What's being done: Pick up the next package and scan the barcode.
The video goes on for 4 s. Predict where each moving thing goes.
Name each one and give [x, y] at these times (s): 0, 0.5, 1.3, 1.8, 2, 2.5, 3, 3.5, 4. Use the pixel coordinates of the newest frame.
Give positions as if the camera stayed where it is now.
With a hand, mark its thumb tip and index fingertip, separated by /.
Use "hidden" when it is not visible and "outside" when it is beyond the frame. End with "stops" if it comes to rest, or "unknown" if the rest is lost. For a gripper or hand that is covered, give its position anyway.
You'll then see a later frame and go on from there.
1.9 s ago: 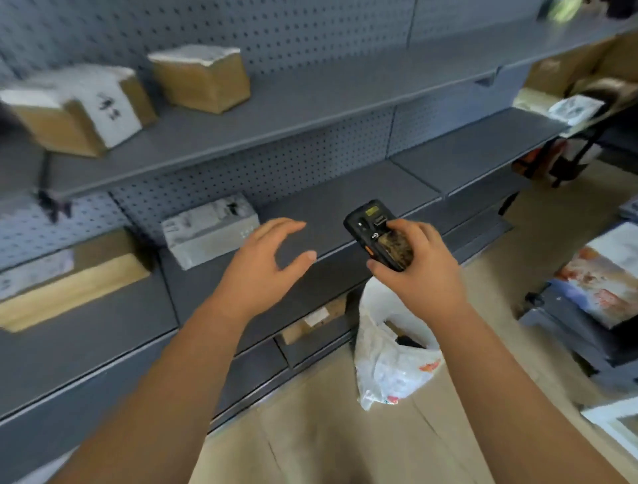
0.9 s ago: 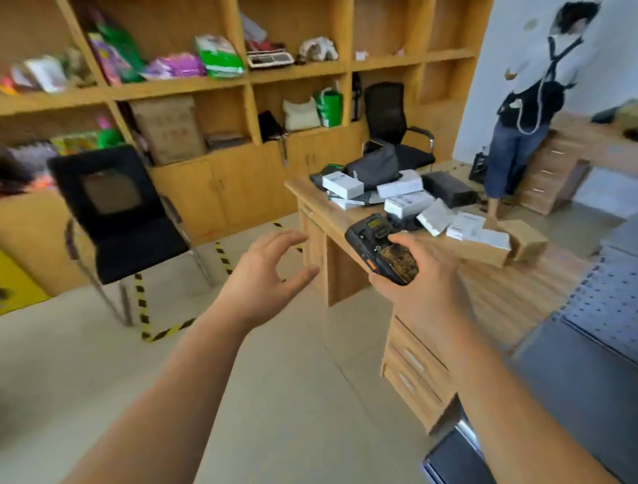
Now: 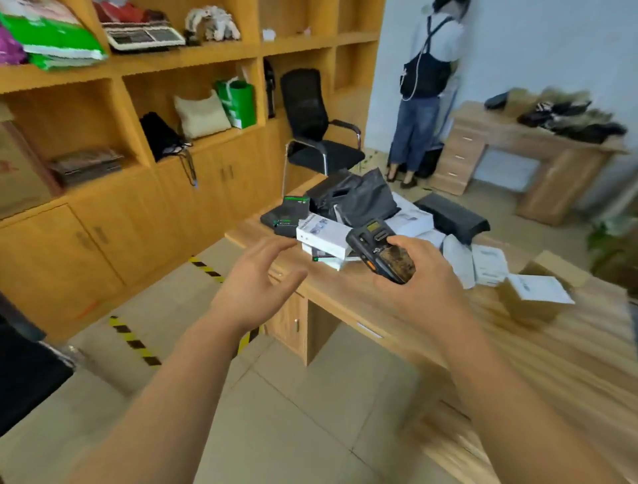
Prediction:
black handheld barcode scanner: [381, 251] [386, 209] [368, 233] [384, 239] [384, 242] [399, 201] [384, 176] [390, 155] [396, 136]
white box with shipping label: [325, 234] [325, 234] [335, 235] [349, 225] [351, 226] [358, 180] [351, 135] [350, 125] [349, 126]
left hand: [307, 268]/[298, 242] [322, 211]/[321, 197] [316, 242]/[328, 222] [339, 224]/[338, 216] [338, 232]/[338, 220] [347, 188]/[341, 181] [343, 148]/[336, 141] [339, 132]/[334, 130] [343, 130]/[338, 126]
right hand: [371, 272]/[387, 238] [378, 222]/[392, 203] [356, 241]/[375, 231] [372, 248]/[392, 236] [374, 250]/[392, 239] [388, 212]/[408, 197] [376, 186]/[388, 170] [382, 168]/[395, 151] [386, 149]/[404, 129]

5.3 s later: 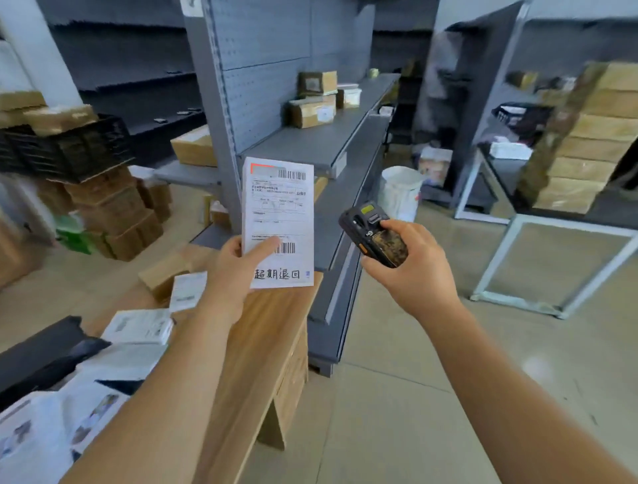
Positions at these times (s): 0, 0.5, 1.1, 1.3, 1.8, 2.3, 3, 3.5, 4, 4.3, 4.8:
black handheld barcode scanner: [373, 234] [487, 200] [492, 152] [488, 146] [463, 125] [443, 123] [423, 152] [410, 170] [414, 175] stops
white box with shipping label: [279, 224] [425, 191] [446, 145] [447, 143] [432, 123] [419, 122] [406, 152] [395, 178] [395, 197] [395, 207] [399, 214]
left hand: [277, 241]/[270, 236] [416, 199]/[408, 201] [443, 149]/[437, 153] [444, 146]/[439, 149] [430, 127]/[425, 130] [418, 124]/[413, 127] [407, 151]/[402, 153] [397, 173]/[391, 178] [395, 192]/[390, 196] [395, 202]/[389, 206] [397, 210]/[395, 213]
right hand: [365, 258]/[380, 222] [479, 215]/[494, 193] [485, 161]/[499, 147] [481, 154]/[494, 142] [460, 131]/[466, 122] [441, 127]/[446, 121] [423, 154]/[424, 152] [410, 170]/[412, 170] [414, 176]/[416, 175] stops

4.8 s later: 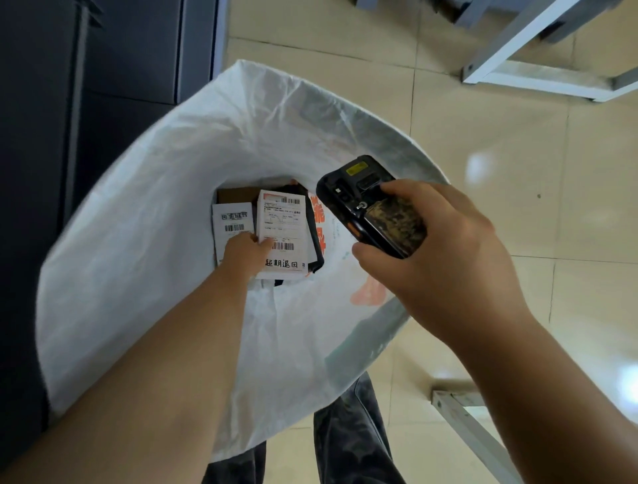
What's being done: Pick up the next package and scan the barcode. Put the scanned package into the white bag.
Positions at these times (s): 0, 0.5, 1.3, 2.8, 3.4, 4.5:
white box with shipping label: [282, 234] [307, 234] hidden hidden hidden hidden
left hand: [271, 239]/[264, 246] [284, 241]/[279, 244] unknown

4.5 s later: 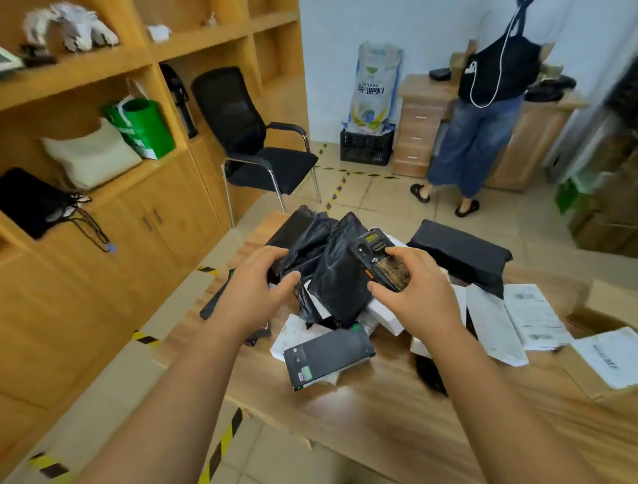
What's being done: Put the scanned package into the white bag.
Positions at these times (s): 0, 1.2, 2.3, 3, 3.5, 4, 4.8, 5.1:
black handheld barcode scanner: [380, 259] [319, 212] [299, 179] [295, 180] [277, 168] [273, 160] [322, 160] [327, 162]
black plastic mailer with torn label: [290, 231] [284, 218] [254, 168] [229, 121] [213, 101] [208, 103] [247, 147] [243, 135]
left hand: [297, 272]/[290, 251] [281, 229]/[279, 223] [251, 189]/[250, 179] [237, 162]/[217, 136] [224, 146]/[205, 115] [213, 144]/[200, 120] [245, 168]/[247, 159] [250, 155]/[253, 148]
right hand: [372, 283]/[385, 251] [310, 223]/[327, 206] [290, 192]/[307, 172] [290, 196]/[299, 171] [271, 186]/[281, 162] [268, 179]/[278, 155] [309, 177]/[328, 153] [309, 180]/[336, 157]

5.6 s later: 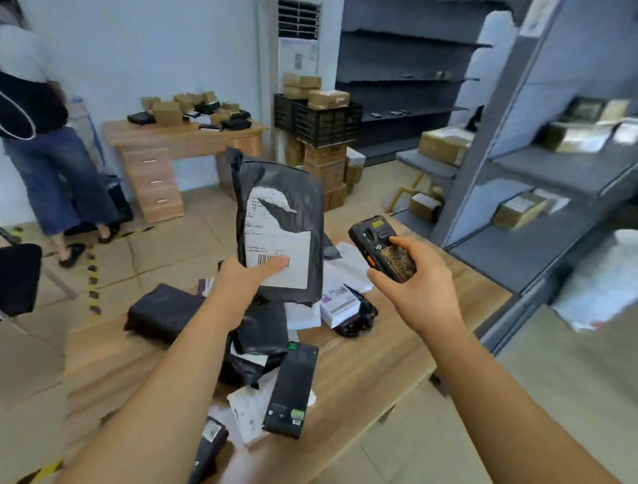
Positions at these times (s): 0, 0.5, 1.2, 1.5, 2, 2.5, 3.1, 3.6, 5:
black handheld barcode scanner: [382, 250] outside outside outside outside outside outside outside outside
black plastic mailer with torn label: [280, 230] [595, 264] outside outside outside outside outside outside [588, 280]
left hand: [292, 257]/[279, 245] [600, 293]/[555, 268] outside outside outside outside outside outside [586, 275]/[578, 278]
right hand: [370, 270]/[389, 237] outside outside outside outside outside outside outside outside

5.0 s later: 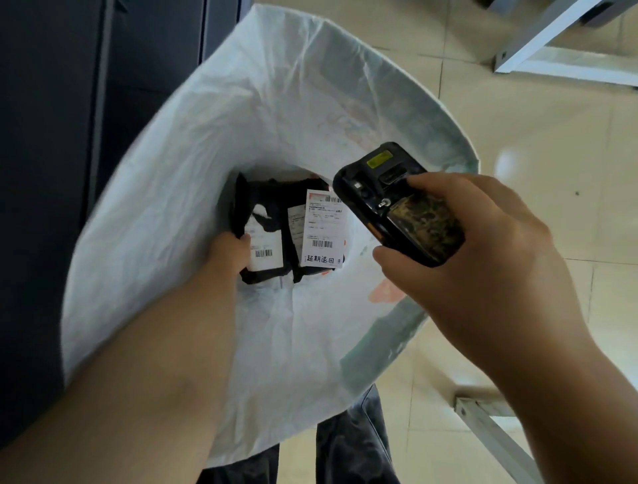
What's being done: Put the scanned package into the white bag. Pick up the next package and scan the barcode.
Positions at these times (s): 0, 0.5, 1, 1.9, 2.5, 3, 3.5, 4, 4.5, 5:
black handheld barcode scanner: [399, 205] [390, 187] hidden hidden hidden hidden hidden hidden hidden hidden
black plastic mailer with torn label: [261, 230] [255, 244] [255, 244] hidden hidden hidden hidden hidden hidden hidden
left hand: [246, 232]/[237, 243] [238, 230]/[218, 201] unknown
right hand: [386, 252]/[410, 180] [380, 251]/[404, 158] unknown

